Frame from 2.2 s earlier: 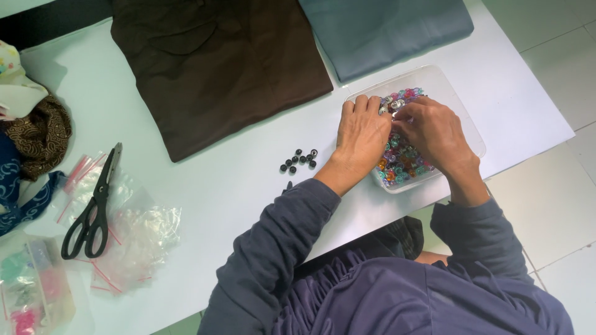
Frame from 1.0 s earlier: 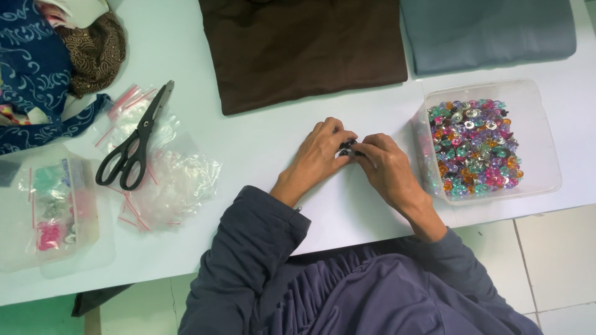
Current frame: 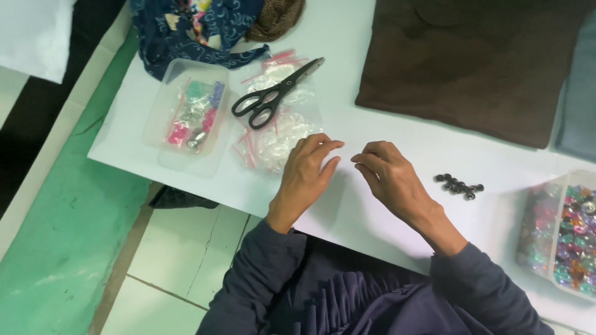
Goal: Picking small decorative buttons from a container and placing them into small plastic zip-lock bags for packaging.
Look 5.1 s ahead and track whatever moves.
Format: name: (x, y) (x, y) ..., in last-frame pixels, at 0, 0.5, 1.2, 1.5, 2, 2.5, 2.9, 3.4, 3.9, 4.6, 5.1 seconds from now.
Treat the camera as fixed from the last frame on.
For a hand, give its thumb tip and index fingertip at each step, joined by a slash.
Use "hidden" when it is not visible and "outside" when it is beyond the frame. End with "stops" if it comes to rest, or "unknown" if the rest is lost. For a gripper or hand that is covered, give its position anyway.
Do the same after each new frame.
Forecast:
small clear zip-lock bag with red strip: hidden hidden hidden hidden (292, 171) (355, 181) (406, 188) (441, 199) (438, 208) (436, 206) (451, 207)
left hand: (338, 159)/(342, 144) (247, 170)/(248, 158) (259, 174)/(258, 164) (261, 175)/(260, 164) (255, 175)/(259, 164) (314, 186)/(332, 168) (381, 190)/(395, 193) (420, 205)/(420, 201) (430, 211)/(427, 210) (432, 209)/(427, 211) (449, 229)/(463, 181)
right hand: (359, 165)/(355, 160) (298, 161)/(292, 153) (312, 158)/(302, 152) (294, 166)/(288, 165) (312, 173)/(307, 172) (388, 182)/(385, 181) (447, 217)/(445, 215) (467, 207)/(472, 198) (450, 209)/(453, 206) (445, 219)/(453, 213) (442, 217)/(446, 222)

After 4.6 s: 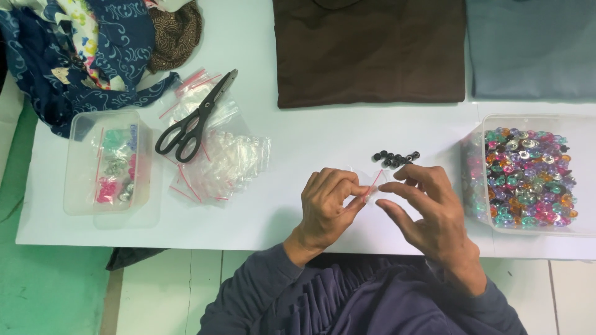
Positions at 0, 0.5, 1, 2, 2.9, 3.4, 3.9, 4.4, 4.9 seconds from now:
small clear zip-lock bag with red strip: (369, 185) (381, 182) (381, 188) (380, 176) (378, 176) (375, 171) (374, 167) (373, 167) (373, 173)
left hand: (368, 188)/(363, 192) (388, 203)/(382, 155) (396, 211)/(395, 169) (398, 201)/(386, 159) (395, 197)/(383, 162) (394, 189)/(379, 156) (393, 184)/(377, 150) (393, 184)/(378, 149) (389, 191)/(377, 158)
right hand: (379, 196)/(383, 188) (376, 194)/(380, 199) (382, 202)/(387, 206) (442, 164)/(430, 155) (405, 169)/(401, 154) (419, 166)/(419, 156) (411, 165)/(419, 157) (417, 157)/(414, 144) (410, 163)/(407, 150)

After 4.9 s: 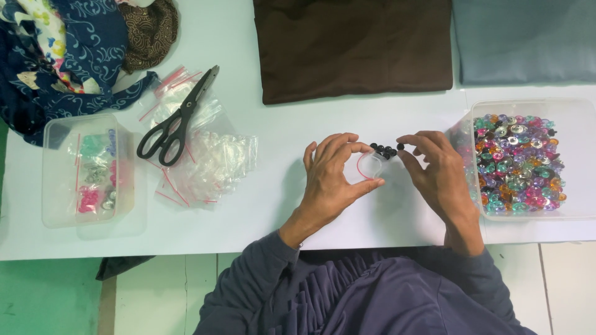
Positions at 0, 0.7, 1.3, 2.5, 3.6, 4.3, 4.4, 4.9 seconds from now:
left hand: (383, 185)/(369, 152) (384, 183)/(370, 150) (382, 181)/(368, 150) (383, 176)/(367, 143) (383, 172)/(368, 140) (385, 182)/(372, 151) (380, 176)/(365, 146) (378, 174)/(364, 145)
right hand: (403, 154)/(399, 141) (400, 158)/(398, 146) (400, 151)/(395, 141) (395, 152)/(397, 145) (390, 148)/(388, 140) (387, 155)/(389, 144) (392, 149)/(394, 142) (383, 162)/(387, 153)

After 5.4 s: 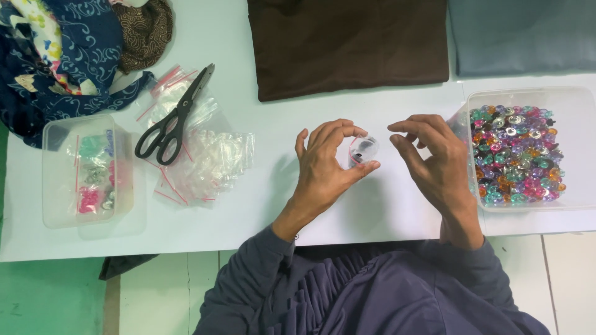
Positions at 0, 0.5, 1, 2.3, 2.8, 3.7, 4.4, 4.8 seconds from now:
small clear zip-lock bag with red strip: (359, 151) (357, 151) (354, 151) (355, 154) (354, 149) (365, 125) (365, 138) (374, 136)
left hand: (376, 167)/(362, 137) (373, 164)/(358, 136) (368, 164)/(353, 136) (367, 166)/(353, 139) (375, 167)/(354, 130) (352, 133)/(351, 131) (354, 146)/(344, 148) (360, 156)/(356, 145)
right hand: (393, 136)/(392, 127) (381, 150)/(375, 139) (376, 148)/(372, 138) (375, 141)/(378, 130) (365, 152)/(366, 147) (382, 130)/(391, 98) (354, 154)/(361, 144) (363, 153)/(365, 149)

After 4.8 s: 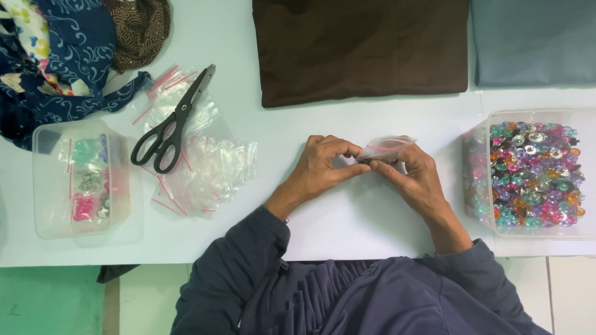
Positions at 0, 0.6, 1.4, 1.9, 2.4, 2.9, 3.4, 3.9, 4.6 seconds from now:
small clear zip-lock bag with red strip: (383, 150) (378, 148) (373, 153) (376, 149) (376, 145) (373, 147) (373, 149) (374, 151) (370, 158)
left hand: (367, 172)/(363, 158) (364, 163)/(362, 158) (362, 162)/(356, 160) (367, 166)/(360, 152) (364, 166)/(355, 160) (365, 169)/(352, 163) (366, 169)/(351, 164) (364, 169)/(349, 164) (368, 172)/(361, 158)
right hand: (370, 167)/(372, 162) (374, 161)/(375, 160) (382, 156)/(382, 158) (376, 162)/(382, 158) (372, 162)/(379, 159) (374, 162)/(384, 156) (371, 164)/(378, 155) stops

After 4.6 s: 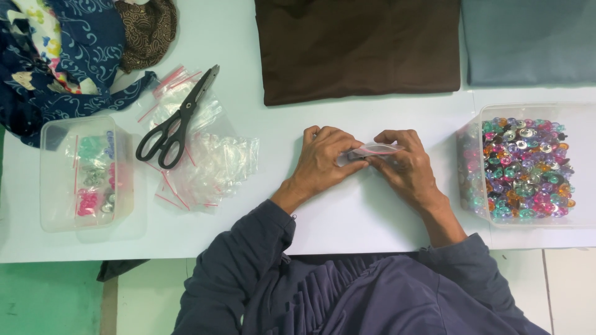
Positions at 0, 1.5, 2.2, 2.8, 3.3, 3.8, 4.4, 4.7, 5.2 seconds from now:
small clear zip-lock bag with red strip: (369, 153) (371, 151) (371, 150) (370, 151) (375, 146) (380, 140) (371, 151) (370, 152) (372, 148)

